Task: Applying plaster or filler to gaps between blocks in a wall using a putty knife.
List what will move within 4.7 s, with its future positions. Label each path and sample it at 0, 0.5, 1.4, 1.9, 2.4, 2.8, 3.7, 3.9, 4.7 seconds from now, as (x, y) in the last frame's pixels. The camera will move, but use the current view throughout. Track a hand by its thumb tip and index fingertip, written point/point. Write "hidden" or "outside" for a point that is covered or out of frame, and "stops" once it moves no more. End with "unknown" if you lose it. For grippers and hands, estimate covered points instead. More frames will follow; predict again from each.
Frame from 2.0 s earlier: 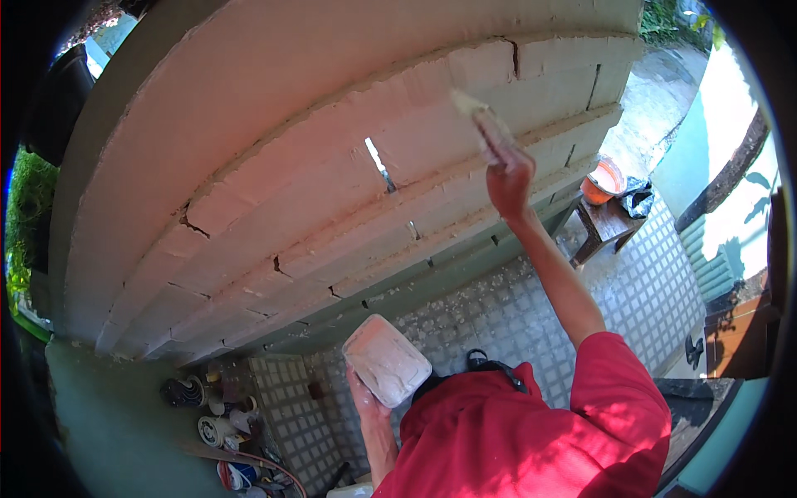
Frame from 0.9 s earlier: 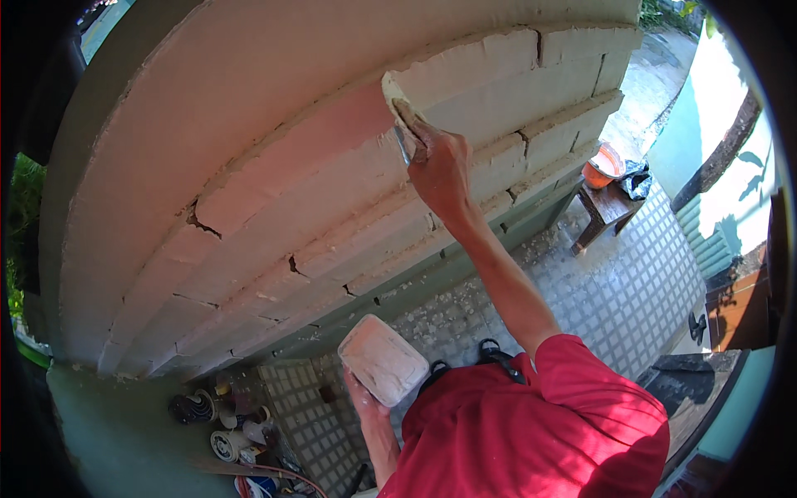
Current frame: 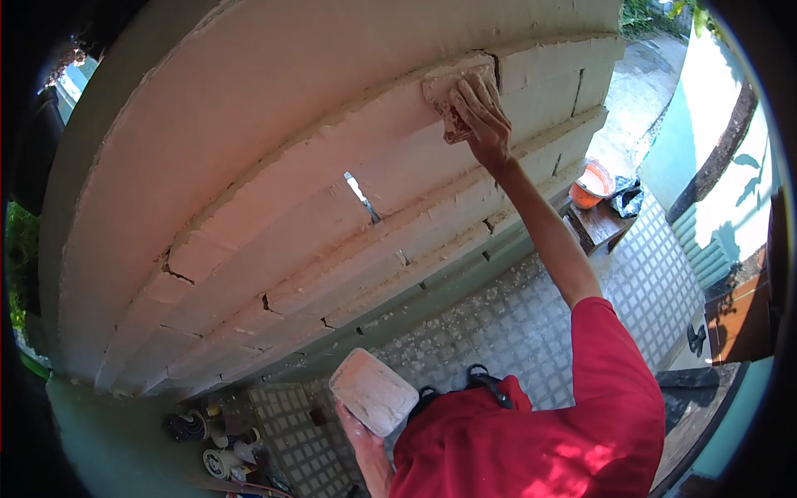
plaster-coated flat scraper: (453, 95) (454, 90) (497, 114) (454, 137) (500, 99) (448, 112) (444, 103) (398, 120) (494, 115)
white rectangular plastic plaster tub: (374, 391) (383, 384) (388, 374) (384, 379) (377, 381) (373, 378) (373, 382) (370, 381) (376, 385)
left hand: (337, 393)/(351, 376) (346, 388)/(359, 370) (351, 376)/(365, 360) (346, 382)/(359, 367) (340, 384)/(352, 368) (336, 381)/(351, 364) (335, 388)/(349, 369) (333, 386)/(346, 368) (340, 389)/(353, 371)
right hand: (457, 115)/(453, 94) (463, 113)/(455, 84) (495, 139)/(496, 111) (458, 150)/(456, 130) (497, 116)/(500, 111) (451, 132)/(451, 116) (456, 131)/(450, 101) (418, 151)/(403, 119) (496, 128)/(494, 106)

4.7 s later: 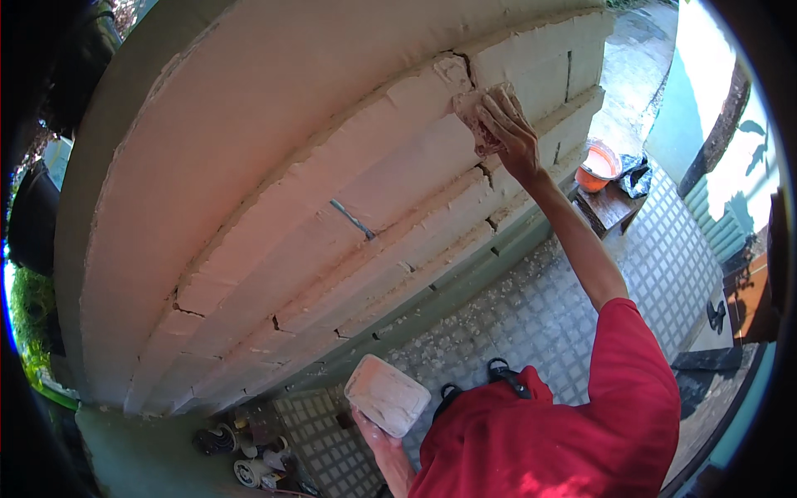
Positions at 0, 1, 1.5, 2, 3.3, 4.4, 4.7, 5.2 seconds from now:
plaster-coated flat scraper: (482, 117) (479, 103) (458, 111) (352, 180) (461, 231) (570, 265) (589, 255) (593, 245)
white rectangular plastic plaster tub: (387, 395) (399, 389) (398, 387) (398, 394) (419, 365) (556, 275) (581, 266) (586, 254)
left hand: (353, 401)/(365, 382) (363, 394)/(374, 375) (360, 392)/(373, 372) (362, 404)/(374, 386) (377, 367)/(394, 348) (517, 273)/(523, 260) (548, 259)/(547, 249) (556, 245)/(558, 240)
right hand: (487, 130)/(480, 108) (485, 126)/(480, 100) (471, 143)/(461, 108) (375, 207)/(349, 167) (482, 242)/(469, 222) (582, 266)/(579, 254) (600, 260)/(594, 248) (606, 250)/(597, 237)

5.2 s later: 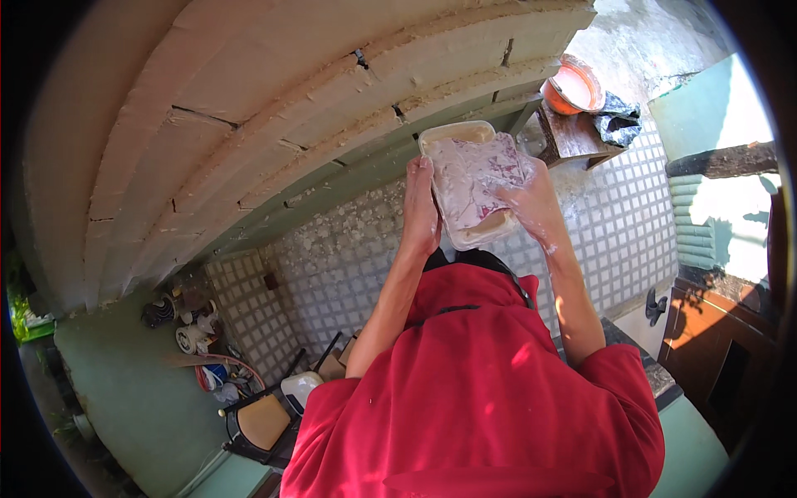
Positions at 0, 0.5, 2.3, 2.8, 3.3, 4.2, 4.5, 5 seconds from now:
plaster-coated flat scraper: (478, 177) (456, 170) outside outside outside outside outside outside
white rectangular plastic plaster tub: (468, 184) (441, 167) (396, 141) (374, 187) (372, 191) (365, 207) stops
left hand: (423, 162)/(438, 155) (382, 148)/(408, 134) (338, 127)/(368, 113) (327, 182)/(349, 166) (327, 187)/(346, 170) (322, 206)/(339, 188) (320, 205)/(337, 187) (317, 210)/(334, 194)
right hand: (493, 189)/(491, 169) (467, 170)/(471, 152) outside outside outside outside (408, 7)/outside outside

